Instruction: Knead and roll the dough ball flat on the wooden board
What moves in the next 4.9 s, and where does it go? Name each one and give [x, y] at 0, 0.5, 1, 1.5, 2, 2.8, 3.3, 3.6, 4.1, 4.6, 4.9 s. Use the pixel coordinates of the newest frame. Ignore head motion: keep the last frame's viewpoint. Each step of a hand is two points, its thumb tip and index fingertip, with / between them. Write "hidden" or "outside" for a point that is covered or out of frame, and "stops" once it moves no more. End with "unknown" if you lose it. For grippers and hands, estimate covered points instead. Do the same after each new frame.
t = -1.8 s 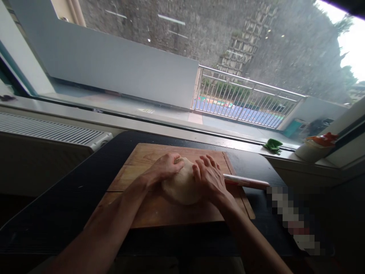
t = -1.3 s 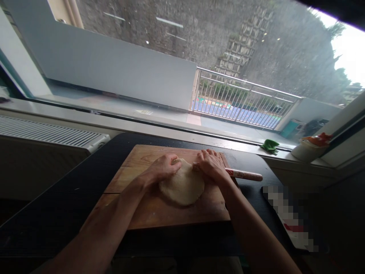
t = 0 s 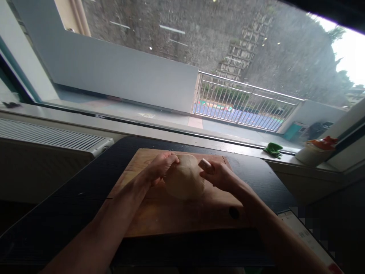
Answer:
wooden rolling pin with red label: [228, 181] [223, 174] [212, 163] [208, 158] [214, 161] [228, 168] [228, 168] [228, 168] [230, 169] [225, 173] [224, 170]
smartphone with lit screen: [305, 238] [305, 238] [305, 238] [305, 238] [305, 238] [305, 238] [315, 252] [288, 203] [287, 200] stops
left hand: [180, 160]/[181, 162] [182, 162]/[184, 160] [182, 155]/[185, 157] [181, 154]/[185, 158] [185, 157]/[186, 160] [182, 159]/[182, 162] [183, 158]/[183, 162] [183, 159]/[183, 165] [182, 159]/[184, 164] [182, 155]/[187, 159] [185, 158]/[189, 160]
right hand: [205, 174]/[206, 171] [203, 169]/[205, 170] [197, 160]/[199, 159] [192, 157]/[198, 157] [190, 157]/[196, 159] [259, 188]/[255, 167] [298, 241]/[301, 215] [275, 194]/[286, 184] [205, 164]/[204, 158] [191, 159]/[198, 162] [191, 160]/[198, 163]

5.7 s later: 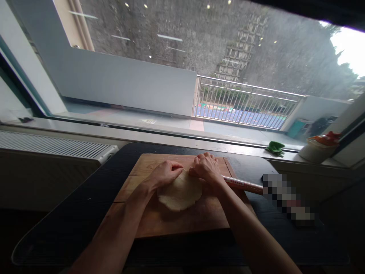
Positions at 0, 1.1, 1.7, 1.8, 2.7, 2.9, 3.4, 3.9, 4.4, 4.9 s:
right hand: [197, 160]/[198, 164] [196, 167]/[194, 161] [199, 166]/[197, 162] [198, 172]/[195, 166] [196, 163]/[196, 156] [195, 165]/[195, 159] [194, 161]/[195, 159] [193, 160]/[195, 161] [196, 166]/[195, 161] [199, 169]/[196, 169]

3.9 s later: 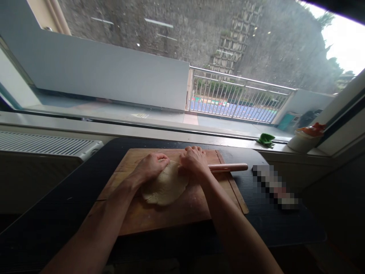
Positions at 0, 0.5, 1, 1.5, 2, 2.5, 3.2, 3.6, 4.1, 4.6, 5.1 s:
pale round dough: [166, 184] [165, 184] [164, 182] [169, 175] [170, 187] stops
wooden rolling pin with red label: [214, 168] [216, 172] [215, 171] [221, 173] [219, 176] [218, 178] [220, 174] [221, 177] [219, 183] [220, 179] [222, 174]
left hand: [168, 161]/[169, 165] [169, 161]/[169, 165] [169, 164]/[170, 164] [167, 158]/[170, 158] [176, 165]/[172, 172] [174, 167]/[170, 174] [174, 166]/[167, 172] stops
right hand: [184, 154]/[186, 154] [186, 159]/[185, 155] [189, 162]/[186, 162] [196, 158]/[192, 158] [188, 154]/[188, 148] [186, 155]/[186, 152] [189, 153]/[189, 154] [191, 160]/[188, 152] [191, 167]/[186, 159] [190, 165]/[187, 158] [193, 157]/[192, 152]

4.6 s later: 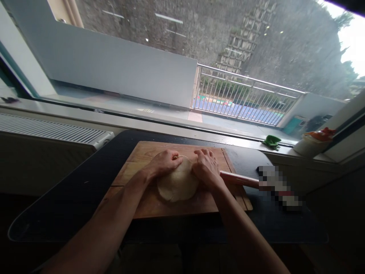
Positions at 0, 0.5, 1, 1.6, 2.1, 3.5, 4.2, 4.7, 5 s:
left hand: [182, 160]/[177, 165] [182, 159]/[176, 165] [182, 159]/[177, 165] [186, 158]/[181, 164] [181, 157]/[180, 160] [184, 159]/[184, 159] stops
right hand: [198, 160]/[195, 153] [201, 153]/[199, 148] [201, 151]/[199, 149] [201, 150]/[200, 150] [206, 152]/[206, 160] [201, 164]/[196, 157] [200, 161]/[197, 154] [201, 160]/[198, 157] [200, 154]/[199, 156]

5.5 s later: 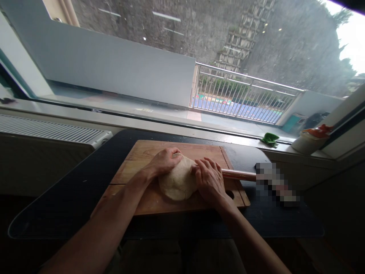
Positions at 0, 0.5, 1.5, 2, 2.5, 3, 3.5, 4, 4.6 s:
wooden rolling pin with red label: [225, 174] [225, 168] [225, 173] [227, 161] [226, 169] [226, 169] [226, 167] [226, 165] [224, 163]
left hand: [181, 156]/[182, 157] [181, 157]/[183, 157] [181, 157]/[182, 158] [183, 157]/[184, 156] [178, 157]/[177, 160] [182, 159]/[182, 162] [182, 160]/[180, 164] [185, 161]/[180, 164] [185, 161]/[183, 165]
right hand: [199, 168]/[195, 162] [198, 160]/[197, 156] [199, 173]/[198, 161] [197, 150]/[199, 155] [198, 156]/[196, 157] [196, 154]/[195, 147] [197, 151]/[196, 145] [197, 147]/[197, 143] [197, 146]/[196, 145]

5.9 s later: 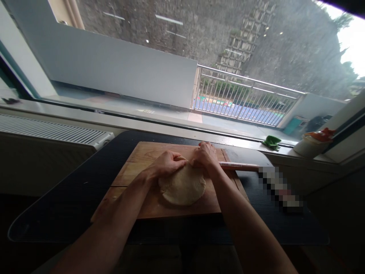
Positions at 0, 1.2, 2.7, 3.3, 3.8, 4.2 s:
wooden rolling pin with red label: [226, 166] [226, 170] [227, 175] [227, 172] [227, 169] [227, 177]
right hand: [200, 147]/[199, 147] [198, 155]/[196, 146] [198, 156]/[198, 149] [198, 153]/[198, 148] [196, 150]/[196, 151] [196, 160]/[196, 161]

